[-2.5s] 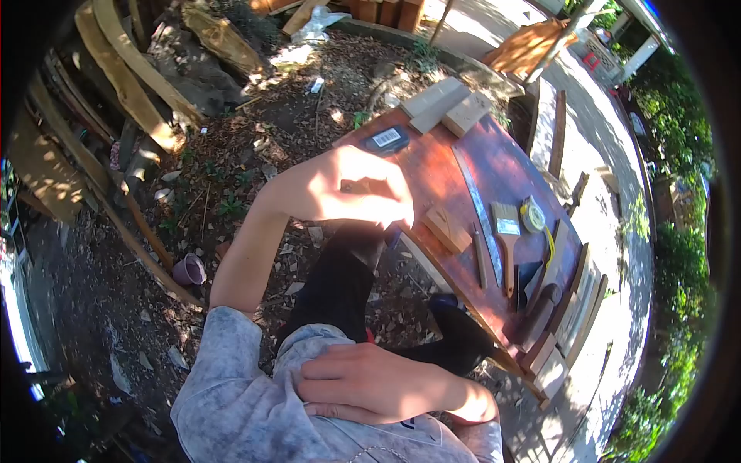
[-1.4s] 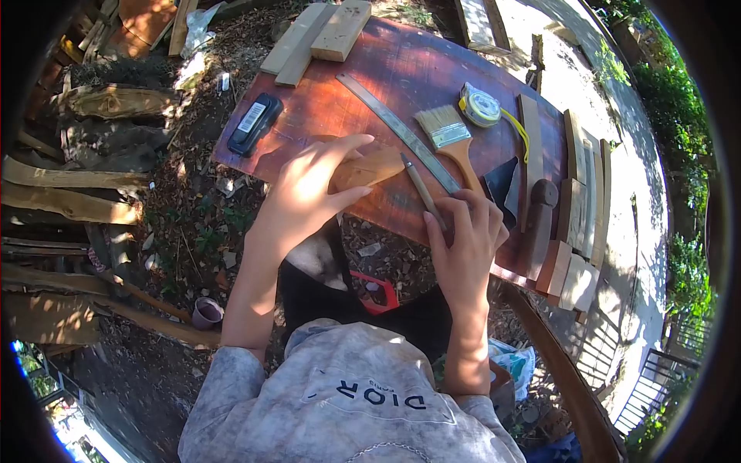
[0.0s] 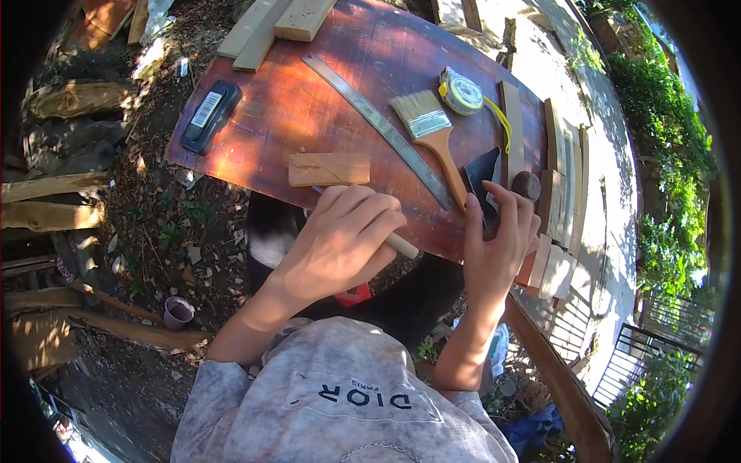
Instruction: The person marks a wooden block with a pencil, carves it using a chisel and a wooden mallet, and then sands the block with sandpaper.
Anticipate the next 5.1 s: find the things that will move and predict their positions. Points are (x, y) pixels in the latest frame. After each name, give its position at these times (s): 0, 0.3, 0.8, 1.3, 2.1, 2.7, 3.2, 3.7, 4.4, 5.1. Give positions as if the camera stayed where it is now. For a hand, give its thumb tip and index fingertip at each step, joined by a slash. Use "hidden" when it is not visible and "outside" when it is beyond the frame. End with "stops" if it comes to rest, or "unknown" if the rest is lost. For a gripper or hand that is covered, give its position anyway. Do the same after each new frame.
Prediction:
wooden-handled chisel: (368, 222) (378, 227) (401, 189) (393, 183) (379, 179) (375, 169) (382, 176) (389, 171) (392, 164) (393, 158)
dark wooden mallet: (522, 208) (523, 211) (558, 220) (524, 216) (436, 216) (445, 218) (452, 225) (455, 226) (498, 232) (503, 225)
left hand: (385, 245)/(403, 222) (388, 256)/(406, 221) (408, 217)/(412, 187) (404, 203)/(401, 181) (418, 194)/(414, 162) (412, 189)/(419, 163) (415, 204)/(417, 177) (422, 185)/(411, 172) (420, 174)/(409, 168) (415, 168)/(403, 157)
right hand: (475, 201)/(491, 189) (507, 212)/(536, 216) (538, 220)/(540, 220) (506, 224)/(508, 223) (434, 251)/(441, 224) (439, 248)/(443, 224) (441, 245)/(441, 217) (443, 244)/(442, 220) (460, 263)/(490, 220) (452, 255)/(474, 217)

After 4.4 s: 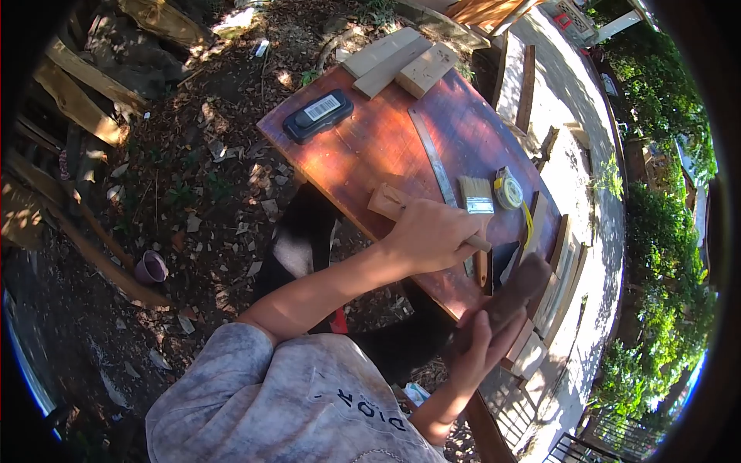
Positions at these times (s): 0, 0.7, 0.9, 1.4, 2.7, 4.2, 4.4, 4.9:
wooden-handled chisel: (446, 227) (446, 221) (443, 220) (442, 217) (428, 207) (419, 202) (420, 202) (415, 199)
dark wooden mallet: (505, 303) (508, 295) (564, 323) (514, 301) (457, 277) (487, 284) (539, 316) (521, 311)
left hand: (471, 242)/(466, 235) (471, 236)/(467, 225) (466, 236)/(461, 226) (468, 235)/(458, 223) (457, 219)/(443, 212) (442, 213)/(432, 207) stops
right hand: (484, 312)/(508, 290) (485, 303)/(500, 284) (556, 332)/(566, 293) (507, 304)/(517, 275) (449, 293)/(452, 271) (480, 304)/(474, 276) (529, 314)/(527, 287) (512, 316)/(509, 283)

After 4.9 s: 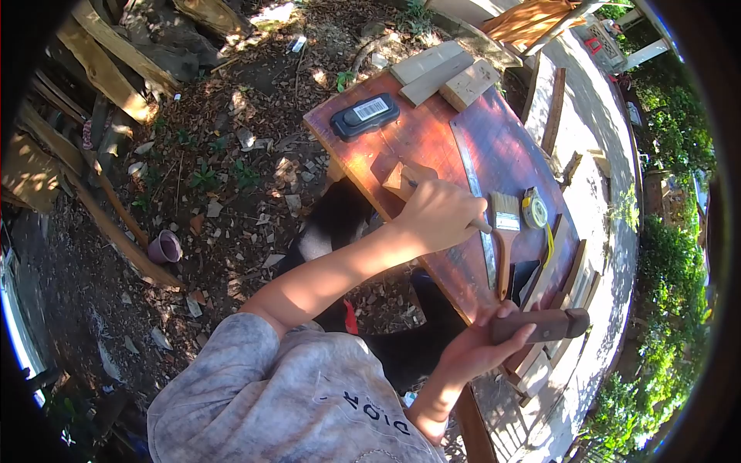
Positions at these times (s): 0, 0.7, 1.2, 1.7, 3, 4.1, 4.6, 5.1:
wooden-handled chisel: (452, 208) (446, 203) (447, 203) (452, 191) (436, 181) (423, 175) (419, 175) (454, 203)
dark wooden mallet: (540, 325) (495, 282) (492, 293) (563, 322) (475, 246) (462, 244) (500, 262) (493, 285)
left hand: (476, 224)/(464, 216) (465, 216)/(460, 209) (466, 203)/(466, 191) (471, 184)/(466, 176) (450, 171)/(446, 163) (439, 167)/(443, 146) (432, 171)/(442, 145) (487, 212)/(477, 202)
right hand: (532, 328)/(530, 297) (482, 300)/(477, 276) (481, 310)/(478, 285) (554, 318)/(557, 286) (476, 264)/(467, 248) (470, 266)/(453, 253) (478, 261)/(461, 246) (492, 301)/(469, 286)

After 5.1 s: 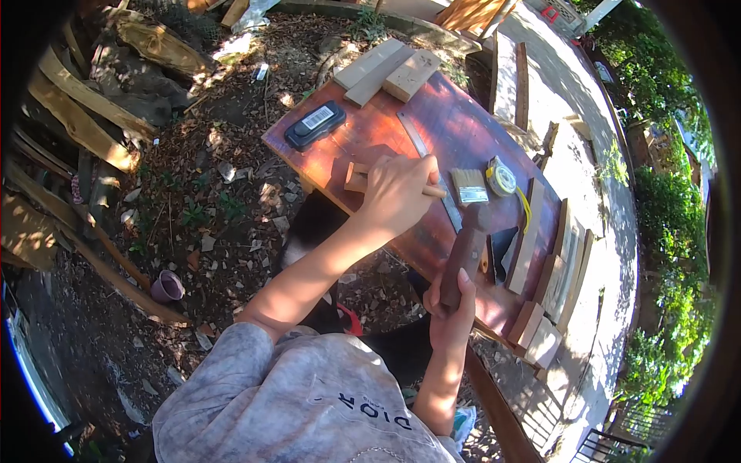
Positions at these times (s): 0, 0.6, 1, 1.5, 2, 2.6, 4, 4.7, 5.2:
small orange-brown wooden block: (365, 179) (365, 179) (365, 179) (365, 179) (413, 212) (383, 196) stops
wooden-handled chisel: (408, 184) (401, 140) (355, 231) (365, 190) (381, 218) (438, 246) (462, 229) (460, 224) (457, 221)
dark wooden mallet: (464, 255) (477, 280) (425, 262) (443, 271) (447, 260) (465, 272) (497, 282) (571, 314) (506, 276)
left hand: (441, 186)/(429, 178) (427, 121)/(420, 129) (379, 238)/(384, 238) (379, 199)/(398, 181) (394, 228)/(428, 201) (468, 260)/(453, 245) (486, 247)/(475, 232) (488, 237)/(479, 216) (486, 232)/(481, 208)
right hand: (465, 270)/(441, 261) (475, 298)/(455, 285) (428, 284)/(424, 262) (447, 286)/(445, 265) (450, 277)/(447, 257) (470, 288)/(462, 268) (513, 300)/(491, 292) (556, 319)/(545, 296) (486, 295)/(488, 275)

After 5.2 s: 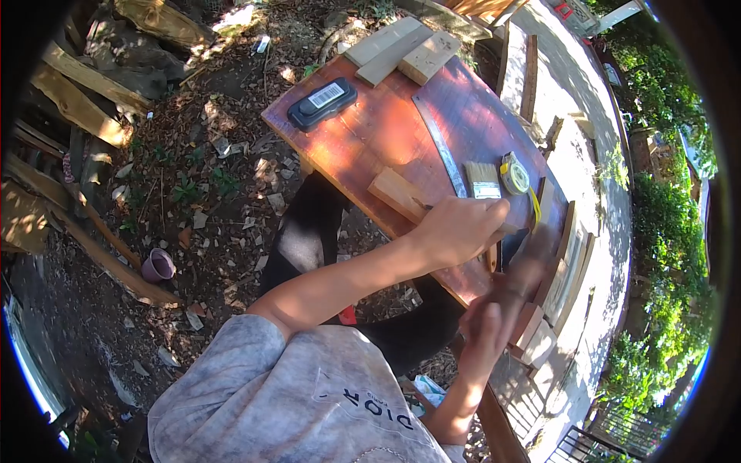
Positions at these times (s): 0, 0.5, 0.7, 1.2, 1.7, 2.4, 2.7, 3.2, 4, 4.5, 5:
small orange-brown wooden block: (401, 194) (401, 194) (401, 194) (401, 194) (401, 194) (401, 194) (401, 194) (401, 194) (510, 276) (509, 305) (491, 320)
wooden-handled chisel: (471, 220) (459, 214) (460, 220) (446, 211) (440, 208) (468, 232) (447, 202) (454, 207) stops
dark wooden mallet: (518, 284) (501, 283) (558, 323) (479, 280) (505, 289) (494, 285) (504, 247) stops
dark sandpaper sheet: (508, 248) (508, 248) (508, 248) (508, 248) (508, 248) (508, 248) (508, 248) (508, 248) (555, 328) (528, 336) (505, 333)
left hand: (501, 235)/(498, 209) (483, 233)/(493, 202) (483, 239)/(492, 211) (470, 232)/(472, 212) (460, 233)/(466, 214) (481, 273)/(479, 253) (460, 246)/(481, 232) (396, 206)/(410, 144) (481, 286)/(504, 266) (483, 308)/(509, 303) (468, 332)/(487, 319)
right hand: (498, 303)/(499, 280) (491, 309)/(491, 283) (536, 322)/(539, 294) (459, 306)/(466, 280) (493, 309)/(488, 284) (474, 311)/(493, 298) (485, 293)/(513, 278) (510, 278)/(533, 263) (553, 349)/(557, 325) (526, 355)/(543, 329) (502, 341)/(511, 331)

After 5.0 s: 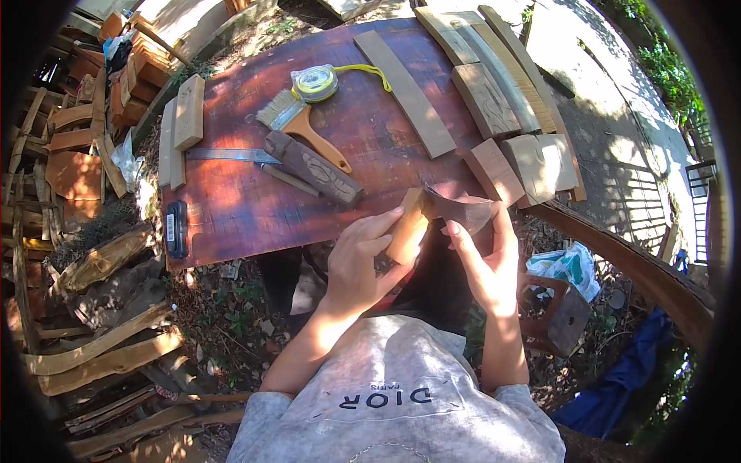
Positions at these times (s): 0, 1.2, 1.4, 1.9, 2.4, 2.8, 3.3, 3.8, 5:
small orange-brown wooden block: (409, 226) (399, 217) (401, 218) (399, 217) (401, 211) (402, 211) (400, 211) (399, 210) (294, 225)
dark sandpaper sheet: (462, 210) (441, 239) (438, 245) (443, 247) (449, 239) (446, 241) (443, 244) (443, 244) (356, 270)
left hand: (412, 253)/(390, 237) (392, 241)/(393, 203) (392, 238)/(395, 204) (392, 234)/(399, 207) (396, 231)/(402, 207) (395, 229)/(401, 205) (396, 228)/(401, 205) (395, 228)/(401, 204) (249, 212)/(278, 168)
right hand: (452, 230)/(460, 205) (436, 249)/(421, 214) (439, 250)/(419, 217) (443, 247)/(424, 216) (445, 248)/(430, 210) (440, 250)/(425, 210) (442, 248)/(425, 213) (441, 254)/(423, 214) (327, 272)/(316, 251)

